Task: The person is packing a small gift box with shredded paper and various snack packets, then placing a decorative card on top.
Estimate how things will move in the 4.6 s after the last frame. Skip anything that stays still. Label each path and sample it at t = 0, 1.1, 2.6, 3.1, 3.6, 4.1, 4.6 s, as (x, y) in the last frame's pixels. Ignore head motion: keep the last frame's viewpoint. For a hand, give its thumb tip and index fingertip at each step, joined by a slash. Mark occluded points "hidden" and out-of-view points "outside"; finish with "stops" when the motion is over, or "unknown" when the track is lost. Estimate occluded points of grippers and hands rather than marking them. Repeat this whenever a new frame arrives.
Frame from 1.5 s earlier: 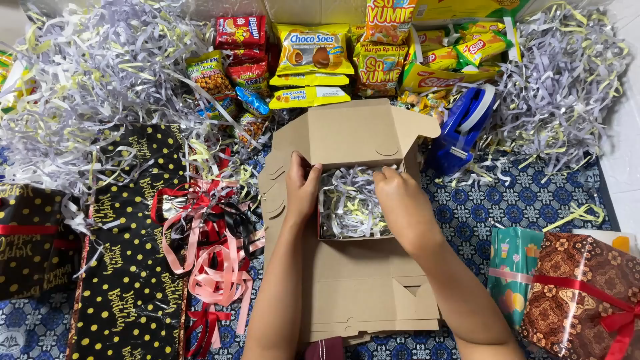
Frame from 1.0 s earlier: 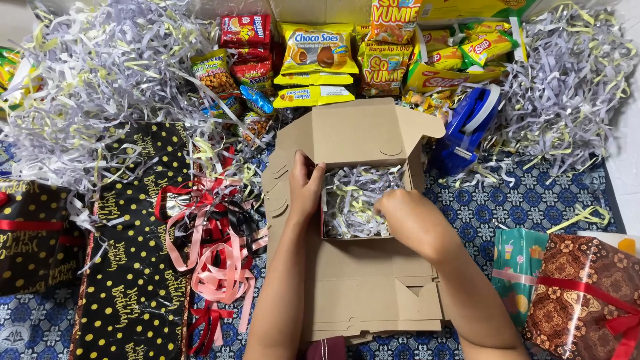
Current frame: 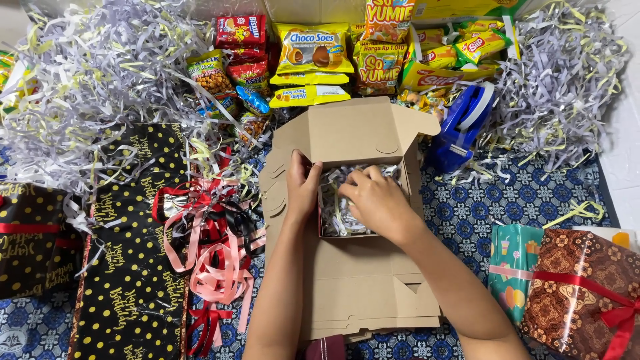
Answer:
right hand: (354, 207)/(348, 196) (374, 213)/(366, 217) (358, 203)/(341, 190) (364, 198)/(355, 201) (345, 201)/(331, 191) (355, 200)/(339, 193) (347, 212)/(343, 216)

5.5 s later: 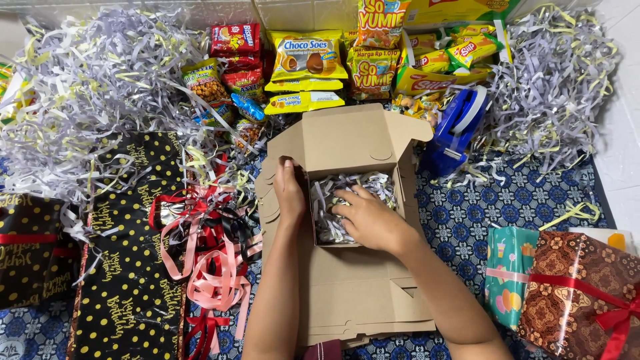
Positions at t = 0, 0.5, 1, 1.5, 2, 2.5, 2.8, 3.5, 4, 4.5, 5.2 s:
bunch of shredded paper filler: (350, 208) (353, 201) (355, 199) (360, 200) (357, 228) stops
yellow Choco Soes packet: (304, 102) (304, 102) (300, 88) (264, 110) (346, 186) (349, 191) (349, 194) stops
left hand: (287, 164)/(299, 166) (276, 118)/(273, 87) (271, 98)/(269, 82) (235, 117)/(233, 112) (318, 173)/(313, 176) (340, 180)/(319, 173) (324, 181)/(306, 149) (330, 192)/(320, 165) (333, 191)/(312, 158) (319, 184)/(322, 169) (311, 188)/(316, 171)
right hand: (347, 220)/(335, 212) (346, 218)/(337, 212) (347, 217)/(338, 211) (348, 220)/(337, 200) (394, 202)/(393, 197) (366, 213)/(352, 186) (361, 214)/(350, 190) (358, 209)/(345, 189) (355, 203)/(345, 195) (357, 202)/(346, 196) (369, 199)/(351, 201)

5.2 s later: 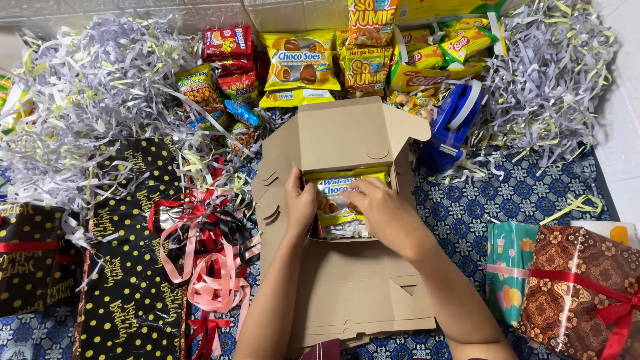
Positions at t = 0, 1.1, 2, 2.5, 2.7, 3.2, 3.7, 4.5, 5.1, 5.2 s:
yellow Choco Soes packet: (349, 198) (349, 199) (348, 199) (350, 199) (350, 199) (365, 191) stops
So Yumie snack packet: (371, 18) (371, 18) (371, 18) (371, 18) (371, 18) (374, 8) outside (332, 202) (330, 208) (328, 208)
left hand: (308, 188)/(312, 171) (312, 179)/(315, 161) (309, 180)/(314, 171) (308, 182)/(311, 173) (308, 180)/(312, 173) (309, 177)/(308, 181) (308, 176)/(311, 178) (302, 183)/(299, 168) (328, 183)/(316, 164) (327, 179)/(318, 163)
right hand: (364, 198)/(346, 201) (335, 203)/(324, 195) (336, 213)/(327, 210) (337, 214)/(328, 210) (338, 211)/(327, 205) (377, 8)/outside outside (324, 215)/(343, 173) (321, 222)/(322, 186) (320, 221)/(316, 191)

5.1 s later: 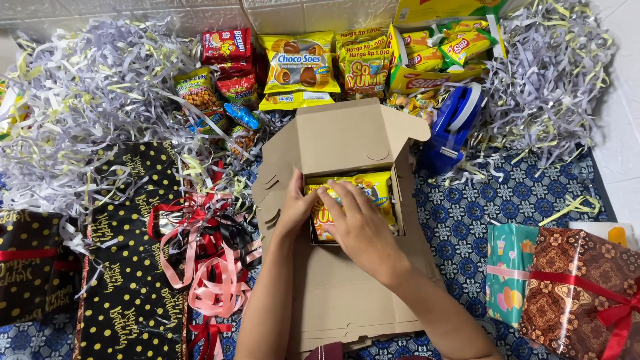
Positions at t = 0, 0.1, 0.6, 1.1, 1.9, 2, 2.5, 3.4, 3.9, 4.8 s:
red Asyik snack packet: (238, 88) (238, 88) (238, 88) (238, 88) (240, 67) (288, 125) (371, 189) (368, 189) (371, 185) (370, 184)
left hand: (328, 186)/(317, 167) (328, 183)/(319, 167) (311, 182)/(305, 172) (242, 133)/(254, 113) (225, 77)/(222, 57) (260, 120)/(259, 94) (361, 180)/(357, 157) (354, 182)/(350, 181) (243, 106)/(239, 88) (236, 91)/(234, 96)
right hand: (323, 226)/(323, 190) (321, 225)/(318, 195) (320, 228)/(313, 192) (323, 227)/(321, 206) (322, 227)/(325, 202) (322, 227)/(323, 198) (367, 198)/(380, 176) (381, 194)/(371, 187) stops

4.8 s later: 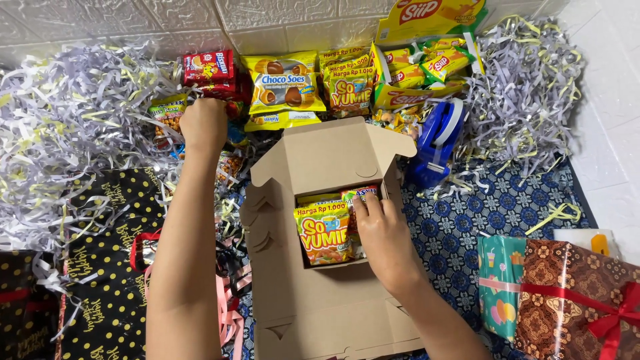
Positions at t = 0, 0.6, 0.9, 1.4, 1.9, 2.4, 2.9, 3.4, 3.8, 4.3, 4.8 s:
red Asyik snack packet: (225, 116) (283, 167) (354, 221) (365, 235) (365, 237) (357, 240) (365, 247) stops
left hand: (219, 113)/(216, 117) (253, 164)/(259, 158) (349, 212)/(353, 209) (362, 246)/(357, 211) (363, 255)/(356, 203) (359, 252)/(349, 202) (361, 238)/(347, 206) (282, 198)/(262, 203) (303, 201)/(294, 187) (287, 202)/(283, 215) (286, 203)/(278, 214)
right hand: (367, 217)/(357, 204) (361, 222)/(362, 204) (365, 239)/(358, 202) (373, 245)/(380, 231) (372, 242)/(373, 221) (373, 232)/(358, 201) (375, 234)/(364, 201) (329, 231)/(321, 200) (326, 232)/(317, 205) (394, 188)/(377, 201) (386, 126)/(395, 115)

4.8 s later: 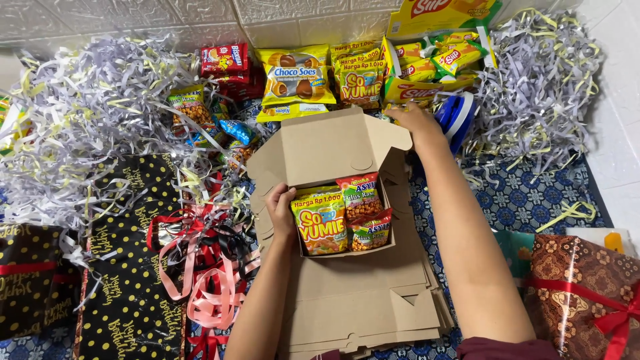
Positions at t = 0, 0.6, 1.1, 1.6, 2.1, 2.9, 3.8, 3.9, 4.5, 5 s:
handful of yellow wrapped candies: (402, 112) (400, 111) (418, 109) (394, 172) (338, 217) (333, 208) stops
small yellow wrapped candy: hidden hidden hidden hidden hidden hidden (397, 114) (397, 113) (427, 95) (442, 97)
right hand: (396, 117)/(405, 107) (399, 117)/(394, 117) (418, 116)/(414, 111) (388, 180)/(380, 181) (330, 226)/(320, 228) (416, 119)/(411, 105) (396, 132)/(384, 127) (399, 131)/(388, 124) (426, 95)/(427, 84) (429, 106)/(429, 82)

